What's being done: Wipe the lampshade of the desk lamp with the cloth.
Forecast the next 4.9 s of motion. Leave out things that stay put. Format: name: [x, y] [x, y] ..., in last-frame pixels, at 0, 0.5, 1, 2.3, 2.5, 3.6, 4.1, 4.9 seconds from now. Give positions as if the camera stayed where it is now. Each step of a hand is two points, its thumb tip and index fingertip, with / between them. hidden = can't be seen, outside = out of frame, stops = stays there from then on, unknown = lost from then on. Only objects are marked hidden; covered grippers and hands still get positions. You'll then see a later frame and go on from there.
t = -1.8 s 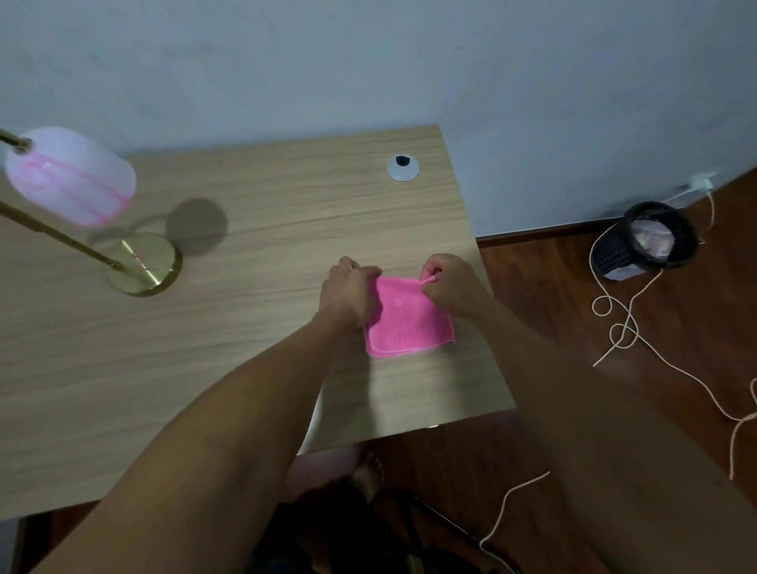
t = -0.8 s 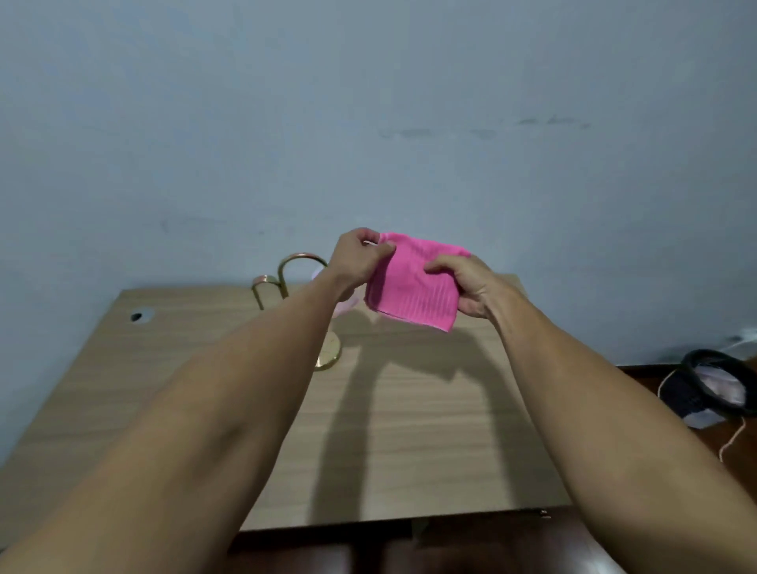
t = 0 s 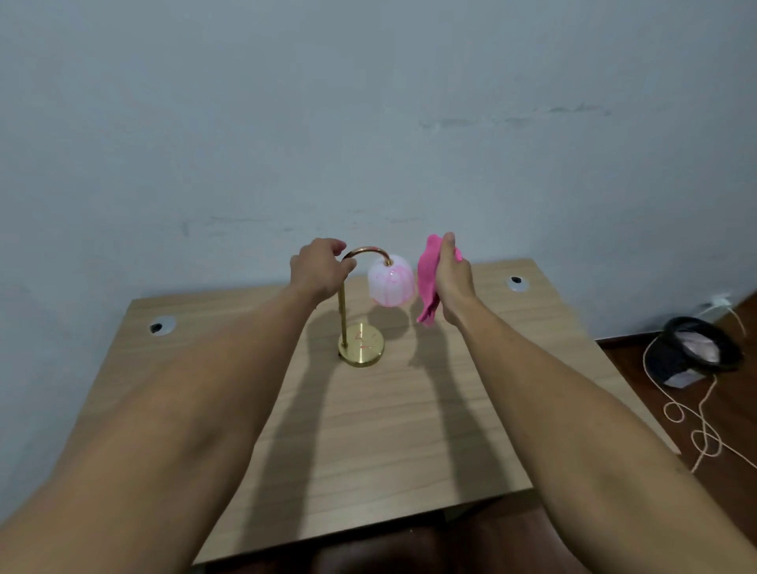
pink cloth: [431, 276] [404, 274] [400, 273] [409, 274] [399, 278] [407, 300] [402, 290] [401, 276]
left hand: [353, 258]/[342, 246] [345, 259]/[348, 267] stops
right hand: [449, 233]/[430, 253] [394, 283]/[408, 263] [392, 283]/[401, 257] [403, 273]/[412, 252] [389, 287]/[401, 258] [411, 275]/[408, 265] [407, 269]/[401, 260] [397, 260]/[394, 243]

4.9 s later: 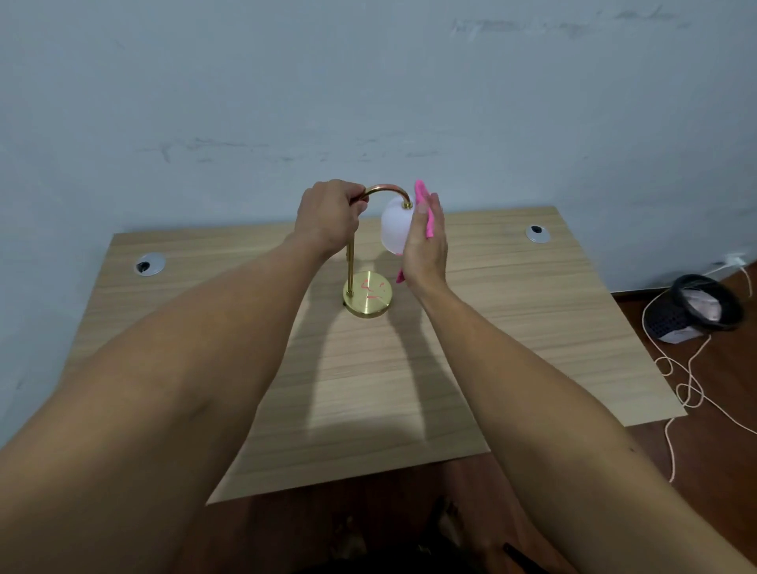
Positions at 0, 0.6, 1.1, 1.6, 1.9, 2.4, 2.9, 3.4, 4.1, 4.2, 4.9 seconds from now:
pink cloth: [423, 220] [427, 242] [426, 240] [415, 214] [414, 235] [418, 250] [441, 239] [421, 295] [411, 307] [412, 305] [437, 247]
right hand: [421, 201]/[417, 179] [435, 211]/[426, 200] [440, 199]/[424, 197] [408, 216]/[413, 186] [393, 272]/[388, 233] [421, 293]/[406, 249] [452, 212]/[447, 201] [435, 275]/[430, 263] [422, 286]/[417, 280] [441, 280]/[423, 283] [444, 221]/[443, 211]

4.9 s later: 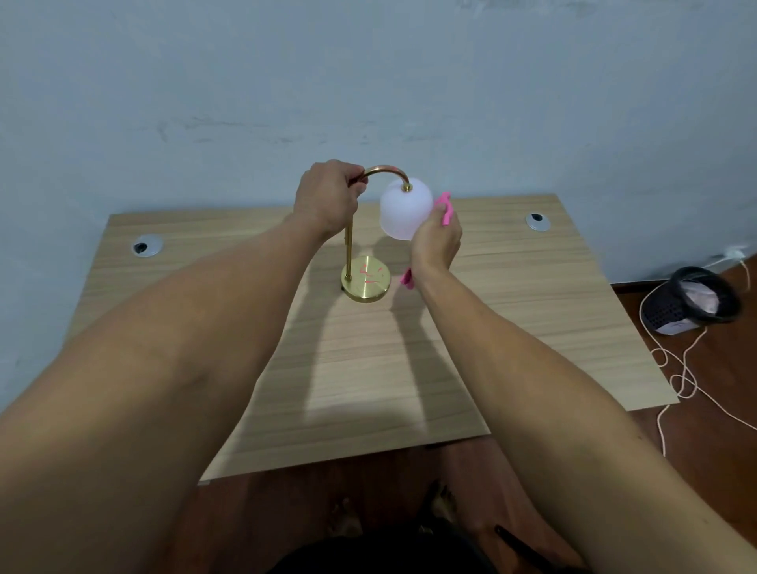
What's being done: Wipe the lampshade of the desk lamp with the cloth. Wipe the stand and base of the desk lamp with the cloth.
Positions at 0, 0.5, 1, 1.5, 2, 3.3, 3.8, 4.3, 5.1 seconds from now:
pink cloth: [435, 231] [433, 205] [421, 196] [424, 237] [418, 166] [403, 189] [386, 195] [364, 243] [362, 242]
left hand: [359, 182]/[363, 193] [359, 181]/[363, 191] [358, 183]/[360, 193] [364, 185]/[364, 183] [329, 233]/[311, 218] [324, 222]/[325, 229] stops
right hand: [443, 204]/[442, 194] [438, 186]/[425, 183] [415, 221]/[415, 191] [439, 206]/[429, 197] [414, 139]/[407, 128] [371, 187]/[395, 155] [367, 190]/[397, 161] [391, 208]/[375, 218] [387, 221]/[371, 223]

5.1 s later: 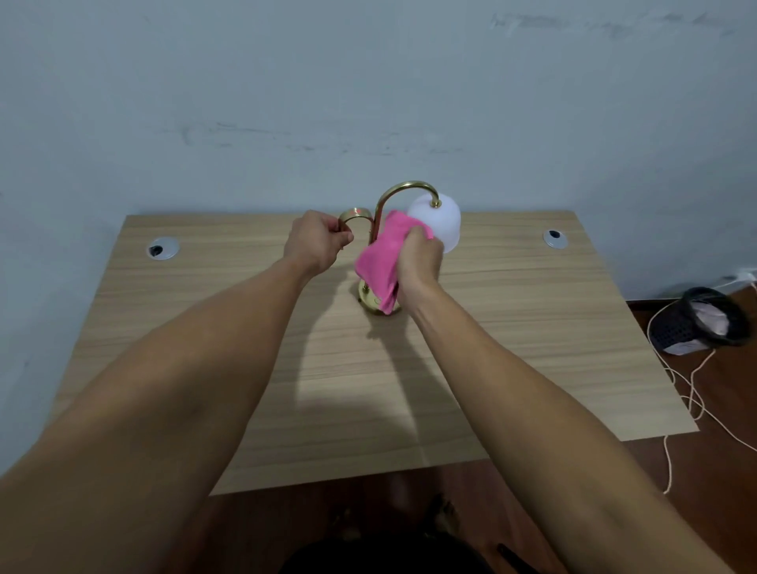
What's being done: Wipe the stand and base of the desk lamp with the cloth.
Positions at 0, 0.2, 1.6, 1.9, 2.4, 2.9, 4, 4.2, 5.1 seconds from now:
pink cloth: [388, 257] [429, 216] [372, 226] [358, 225] [356, 226] [391, 283] [397, 275] [400, 285] [413, 294]
left hand: [350, 240]/[349, 245] [349, 238]/[348, 244] [337, 243]/[345, 242] [339, 245]/[348, 241] [340, 244]/[349, 239] [345, 245]/[344, 241] [380, 251]/[374, 263] stops
right hand: [415, 237]/[398, 238] [470, 206]/[453, 201] [359, 243]/[351, 213] [361, 255]/[348, 219] [358, 249]/[346, 220] [399, 268]/[378, 255] [389, 272]/[384, 272] [379, 307]/[370, 283] [396, 312]/[388, 288]

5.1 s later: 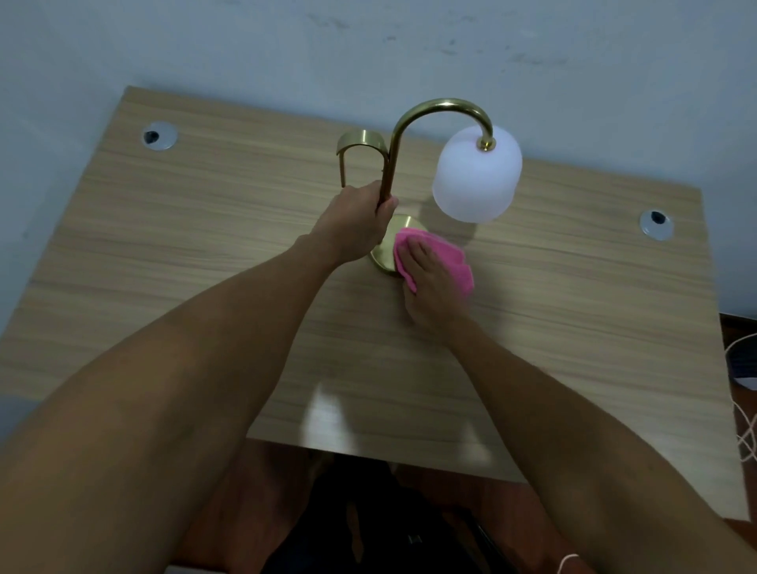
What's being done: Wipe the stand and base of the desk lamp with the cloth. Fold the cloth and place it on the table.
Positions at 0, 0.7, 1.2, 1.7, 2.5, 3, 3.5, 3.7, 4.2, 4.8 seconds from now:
pink cloth: [434, 260] [428, 282] [446, 275] [440, 250] [427, 262] [431, 270] [417, 228] [432, 226] [415, 294] [372, 325]
left hand: [394, 196]/[387, 211] [394, 196]/[387, 211] [393, 196]/[387, 210] [394, 197]/[387, 213] [395, 199]/[387, 214] [394, 197]/[387, 211] [393, 198]/[385, 214] [393, 198]/[386, 211] [396, 198]/[388, 214] [338, 302]/[338, 299]
right hand: [406, 278]/[405, 245] [394, 300]/[394, 270] [419, 283]/[407, 270] [414, 247]/[410, 241] [383, 281]/[400, 241] [408, 300]/[400, 272] [388, 248]/[379, 223] [408, 238]/[409, 209] [377, 297]/[395, 276] [385, 314]/[380, 288]

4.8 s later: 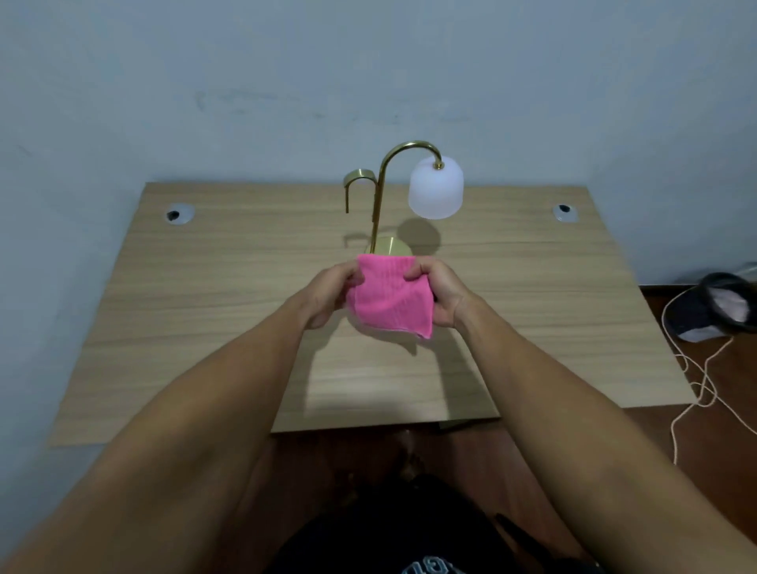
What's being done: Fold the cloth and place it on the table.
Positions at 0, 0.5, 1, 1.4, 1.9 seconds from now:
pink cloth: [392, 295] [408, 297] [491, 314] [535, 336] [540, 343]
left hand: [366, 280]/[363, 282] [382, 265]/[381, 270] [475, 298]/[468, 302] [515, 320]/[504, 314] [517, 329]/[498, 325]
right hand: [400, 281]/[389, 272] [436, 285]/[431, 281] [518, 285]/[510, 288] [562, 319]/[564, 325] [572, 319]/[571, 315]

